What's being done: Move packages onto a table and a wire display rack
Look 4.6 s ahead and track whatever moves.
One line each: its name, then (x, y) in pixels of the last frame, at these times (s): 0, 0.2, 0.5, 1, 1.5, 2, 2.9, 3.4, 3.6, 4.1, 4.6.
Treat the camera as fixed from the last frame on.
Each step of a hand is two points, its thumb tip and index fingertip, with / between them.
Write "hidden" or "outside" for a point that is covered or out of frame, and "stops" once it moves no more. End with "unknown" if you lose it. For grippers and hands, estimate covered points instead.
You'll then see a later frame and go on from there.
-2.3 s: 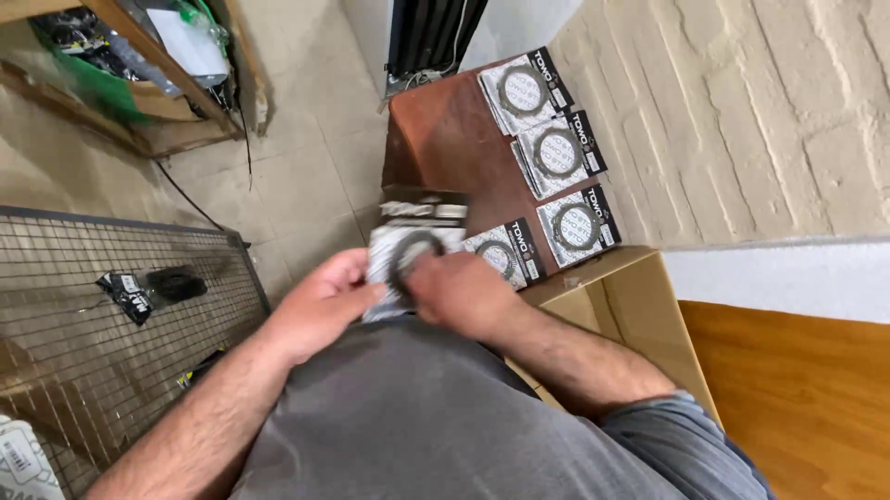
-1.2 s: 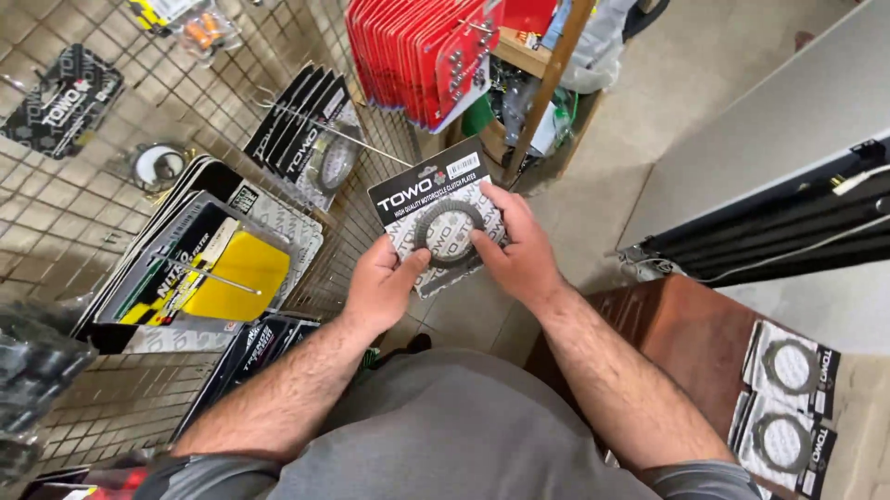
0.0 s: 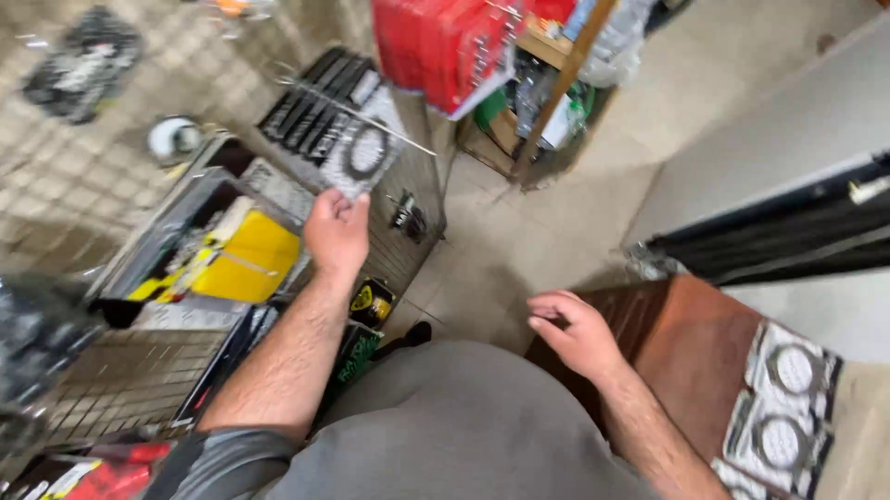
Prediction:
TOWO clutch plate package: (737, 483) (737, 483) (664, 455) (696, 434) (725, 369) (601, 309) (459, 200) (450, 205) (444, 203) (356, 143) (359, 133)
left hand: (372, 202)/(347, 198) (400, 247)/(388, 233) (485, 305)/(493, 293) (585, 366)/(590, 351) (607, 365)/(614, 351) (523, 312)/(527, 316) (431, 242)/(434, 258) (435, 246)/(437, 263) (436, 238)/(433, 254) (366, 183)/(361, 196) (402, 238)/(374, 224)
right hand: (532, 322)/(529, 304) (623, 370)/(630, 365) (625, 450)/(637, 464) (621, 434)/(634, 440) (645, 395)/(674, 387) (597, 322)/(601, 311) (499, 200)/(493, 182) (494, 202)/(488, 185) (488, 198)/(482, 181) (476, 242)/(474, 230) (625, 372)/(618, 370)

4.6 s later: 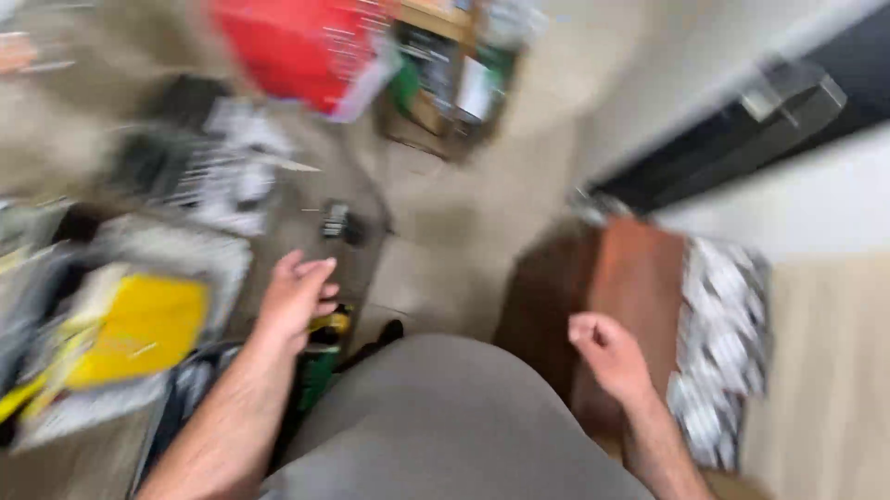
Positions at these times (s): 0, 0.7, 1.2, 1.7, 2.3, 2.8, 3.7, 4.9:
TOWO clutch plate package: (702, 424) (711, 422) (726, 422) (632, 331) (458, 249) (360, 212) (252, 171) hidden
left hand: (328, 262)/(299, 253) (502, 318)/(511, 309) (503, 320)/(512, 311) (553, 342)/(563, 306) (435, 294)/(434, 267) (350, 263)/(345, 237) (266, 216)/(262, 231) (483, 312)/(493, 305)
right hand: (578, 334)/(572, 333) (683, 425)/(703, 433) (699, 425)/(702, 432) (613, 382)/(628, 383) (488, 273)/(519, 219) (389, 207)/(383, 160) (443, 284)/(437, 271) (698, 346)/(704, 345)

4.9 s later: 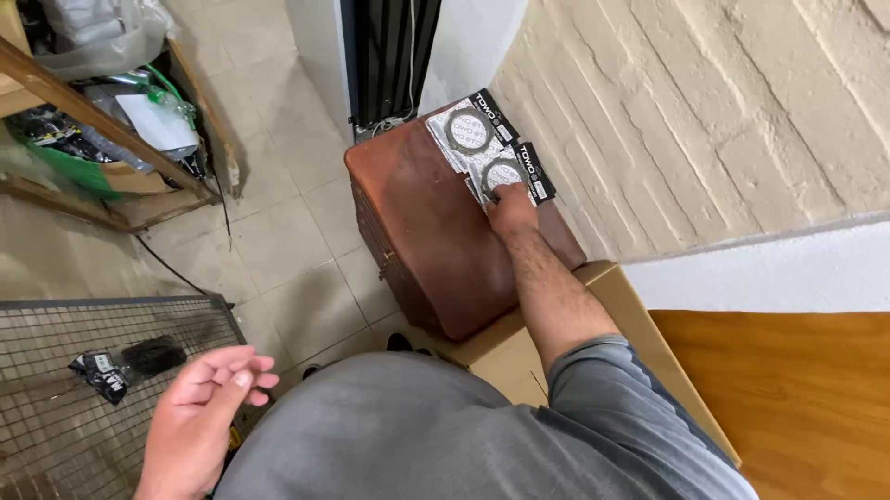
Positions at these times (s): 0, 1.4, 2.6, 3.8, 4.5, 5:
TOWO clutch plate package: (510, 178) (228, 371) outside hidden hidden outside
TOWO clutch plate package: hidden (503, 188) (503, 188) (503, 188) (456, 216) (176, 337)
left hand: (246, 373)/(255, 355) (227, 422)/(209, 393) (8, 474)/(8, 481) (123, 407)/(123, 402) (200, 375)/(202, 359) (177, 401)/(161, 357)
right hand: (490, 203)/(495, 197) (300, 362)/(277, 325) (58, 377)/outside (435, 228)/(434, 227) (465, 251)/(464, 245) (239, 360)/(237, 354)

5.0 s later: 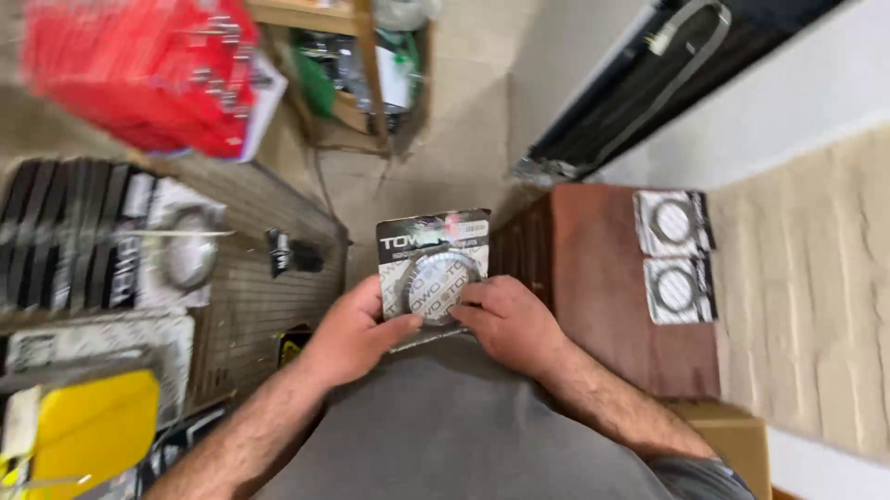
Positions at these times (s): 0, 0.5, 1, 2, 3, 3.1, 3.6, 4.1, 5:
TOWO clutch plate package: (435, 275) (339, 273) (274, 267) (185, 246) stops
TOWO clutch plate package: (674, 222) (674, 222) (674, 222) (674, 222) (676, 218) (671, 220) (666, 226) (548, 236) (311, 261)
left hand: (409, 322)/(412, 282) (340, 322)/(325, 290) (284, 311)/(278, 298) (223, 296)/(244, 287) (422, 251)/(430, 244) (429, 252)/(437, 247) (429, 260)/(440, 256) (512, 265)/(518, 229) (314, 319)/(305, 296)
right hand: (461, 317)/(456, 310) (394, 262)/(379, 230) (321, 242)/(291, 208) (276, 230)/(274, 205) (653, 241)/(674, 228) (648, 235)/(663, 227) (655, 250)/(656, 243) (556, 277)/(552, 273) (349, 252)/(334, 194)

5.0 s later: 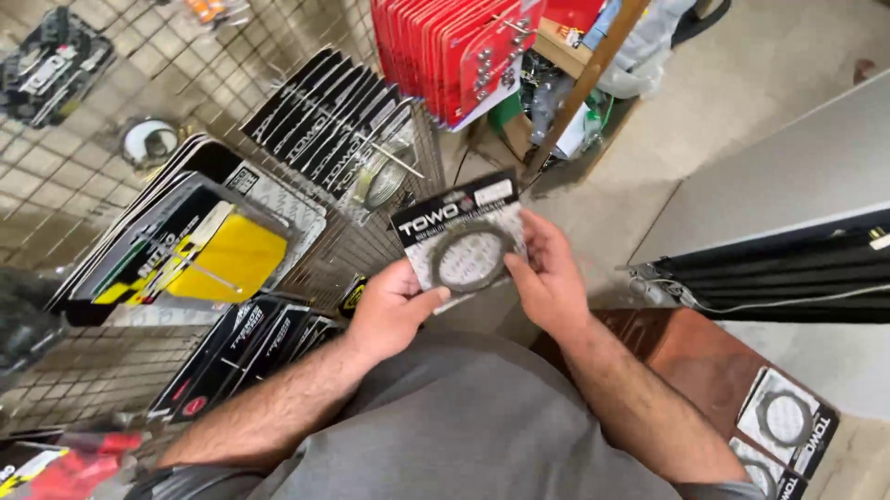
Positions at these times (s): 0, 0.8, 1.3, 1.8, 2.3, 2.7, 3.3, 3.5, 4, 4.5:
TOWO clutch plate package: (466, 247) (401, 194) (382, 182) (382, 182) (382, 182) (382, 182) (382, 182) (382, 182) (382, 182) hidden
TOWO clutch plate package: (788, 418) (788, 418) (788, 418) (788, 418) (772, 419) (669, 404) (615, 327) (555, 294) (451, 219) (434, 211)
left hand: (443, 294)/(448, 272) (403, 238)/(408, 251) (423, 257)/(423, 254) (524, 284)/(531, 281) (548, 306)/(556, 302) (638, 383)/(648, 346) (579, 333)/(597, 313) (521, 316)/(527, 295) (442, 266)/(430, 243) (421, 250)/(413, 239)
right hand: (501, 260)/(524, 208) (435, 194)/(438, 148) (488, 262)/(489, 244) (711, 435)/(720, 434) (749, 428)/(745, 427) (654, 443)/(652, 433) (628, 376)/(640, 362) (583, 325)/(593, 303) (488, 233)/(501, 176) (469, 215)/(476, 161)

